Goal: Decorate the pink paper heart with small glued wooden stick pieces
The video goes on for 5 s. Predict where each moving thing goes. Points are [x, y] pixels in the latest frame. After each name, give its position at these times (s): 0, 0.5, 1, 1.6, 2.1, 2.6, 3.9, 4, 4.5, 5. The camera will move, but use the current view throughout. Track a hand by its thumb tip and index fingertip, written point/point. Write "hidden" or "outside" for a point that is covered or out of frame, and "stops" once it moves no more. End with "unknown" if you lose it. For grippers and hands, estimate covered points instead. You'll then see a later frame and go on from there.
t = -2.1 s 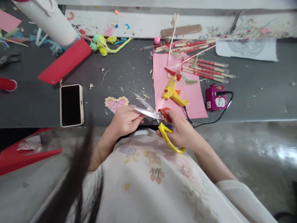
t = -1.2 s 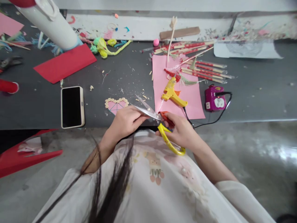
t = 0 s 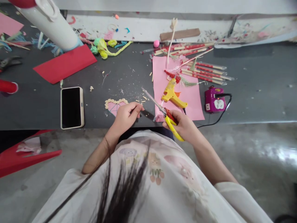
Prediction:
scissors with yellow and red handles: [165, 115] [167, 114] [169, 115] [170, 114] [169, 115] [164, 117] [162, 119] [162, 119] [158, 118] [157, 118]
short thin wooden stick: [141, 112] [147, 112] [149, 114] [135, 81] [132, 90] [141, 101] [144, 105] [144, 105] [143, 103] [142, 103]
left hand: [142, 106]/[142, 112] [147, 116]/[144, 119] [148, 115]/[146, 118] [138, 90]/[134, 89] [136, 94]/[130, 99] [142, 103]/[143, 111] [144, 108]/[144, 114] [145, 108]/[144, 114] [143, 106]/[142, 113] [142, 106]/[140, 113]
right hand: [159, 124]/[166, 121] [162, 124]/[170, 121] [164, 124]/[171, 122] [164, 124]/[171, 122] [164, 127]/[169, 120] [159, 131]/[163, 119] [156, 133]/[160, 119] [156, 133]/[160, 119] [155, 130]/[158, 124] [156, 129]/[164, 127]

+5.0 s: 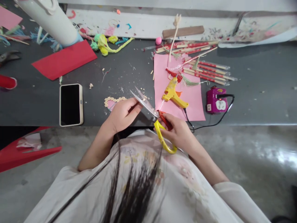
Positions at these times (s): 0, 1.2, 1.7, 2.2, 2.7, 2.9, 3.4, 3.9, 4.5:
short thin wooden stick: [142, 102] [143, 107] [144, 107] [146, 109] hidden hidden hidden hidden hidden
left hand: [141, 105]/[140, 112] [142, 109]/[136, 120] [142, 109]/[140, 116] [144, 110]/[139, 120] [145, 111]/[138, 121] [145, 112]/[142, 117] [144, 113]/[141, 121] [146, 113]/[138, 123] [148, 114]/[144, 119]
right hand: [155, 129]/[164, 127] [152, 132]/[163, 127] [152, 130]/[160, 124] [153, 131]/[163, 126] [154, 132]/[168, 130] [153, 131]/[168, 129] [155, 133]/[161, 122] [155, 132]/[167, 128] [154, 131]/[166, 128]

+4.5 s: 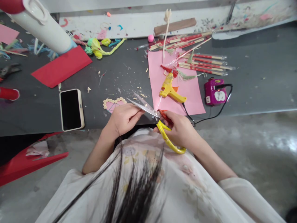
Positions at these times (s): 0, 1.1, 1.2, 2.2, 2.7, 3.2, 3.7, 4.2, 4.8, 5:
left hand: [145, 112]/[142, 117] [146, 111]/[138, 122] [145, 111]/[138, 122] [142, 111]/[139, 121] [144, 111]/[138, 121] [146, 112]/[145, 114] [142, 109]/[141, 116] [144, 110]/[140, 121] stops
right hand: [154, 128]/[165, 124] [154, 129]/[166, 124] [154, 128]/[166, 124] [156, 130]/[161, 117] [155, 128]/[165, 122] [155, 127]/[165, 122] [154, 132]/[160, 118] [152, 137]/[157, 113] [155, 130]/[164, 123] [155, 130]/[166, 124]

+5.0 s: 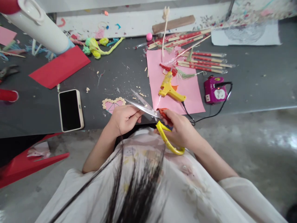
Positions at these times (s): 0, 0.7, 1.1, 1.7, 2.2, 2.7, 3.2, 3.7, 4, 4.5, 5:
scissors with yellow and red handles: [158, 118] [158, 118] [158, 118] [158, 118] [157, 116] [158, 117] [158, 117] [158, 117] [158, 117] [159, 105] [155, 101]
left hand: [145, 110]/[139, 122] [144, 111]/[138, 123] [144, 111]/[137, 125] [145, 110]/[137, 124] [141, 111]/[140, 116] [142, 110]/[139, 120] [143, 111]/[139, 120] [141, 111]/[139, 117] [142, 111]/[141, 116] [141, 108]/[138, 116] [159, 121]/[146, 126]
right hand: [154, 130]/[165, 123] [154, 133]/[159, 116] [154, 133]/[159, 116] [152, 127]/[162, 120] [153, 126]/[160, 116] [151, 132]/[158, 115] [152, 134]/[159, 116] [154, 132]/[158, 115] [155, 132]/[157, 113] [152, 119]/[164, 103] [153, 110]/[161, 102]

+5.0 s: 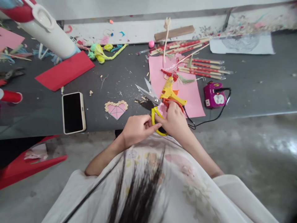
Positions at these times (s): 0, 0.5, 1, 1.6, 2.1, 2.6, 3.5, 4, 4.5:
scissors with yellow and red handles: [157, 105] [156, 104] [157, 107] [156, 114] [156, 115] [155, 116] [156, 115] [161, 104] [157, 103]
left hand: [161, 125]/[148, 129] [154, 123]/[149, 127] [143, 106]/[139, 103] [140, 109]/[141, 112] [140, 110]/[140, 115] [142, 109]/[141, 112] [142, 109]/[139, 117] [147, 108]/[144, 115] [153, 119]/[146, 126]
right hand: [155, 114]/[163, 106] [151, 112]/[162, 105] [152, 120]/[159, 108] [151, 129]/[157, 110] [151, 129]/[156, 112] [151, 129]/[160, 121] [151, 133]/[157, 112] [153, 117]/[163, 104] [152, 118]/[161, 105]

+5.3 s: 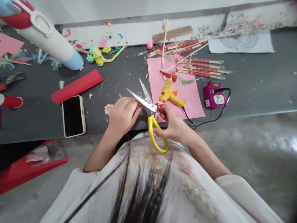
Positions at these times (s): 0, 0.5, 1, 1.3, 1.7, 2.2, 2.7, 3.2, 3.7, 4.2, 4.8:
scissors with yellow and red handles: [153, 111] [152, 116] [153, 118] [153, 118] [153, 118] [152, 119] [153, 119] [153, 119] [156, 112] [158, 103] [160, 100]
short thin wooden stick: hidden hidden hidden hidden hidden hidden hidden hidden [141, 105] [148, 111] [152, 115]
left hand: [141, 106]/[140, 105] [138, 109]/[140, 113] [138, 111]/[140, 117] [138, 110]/[139, 116] [138, 110]/[139, 117] [136, 113]/[138, 120] [135, 114]/[138, 121] [142, 111]/[140, 119] [143, 107]/[142, 115] [150, 113]/[151, 117] [155, 117]/[155, 126]
right hand: [151, 129]/[155, 109] [151, 136]/[153, 112] [154, 135]/[152, 116] [154, 134]/[154, 119] [155, 133]/[156, 120] [150, 138]/[153, 117] [152, 132]/[154, 117] [153, 131]/[155, 122] [152, 122]/[156, 121] [157, 113]/[159, 110] [156, 113]/[163, 108]

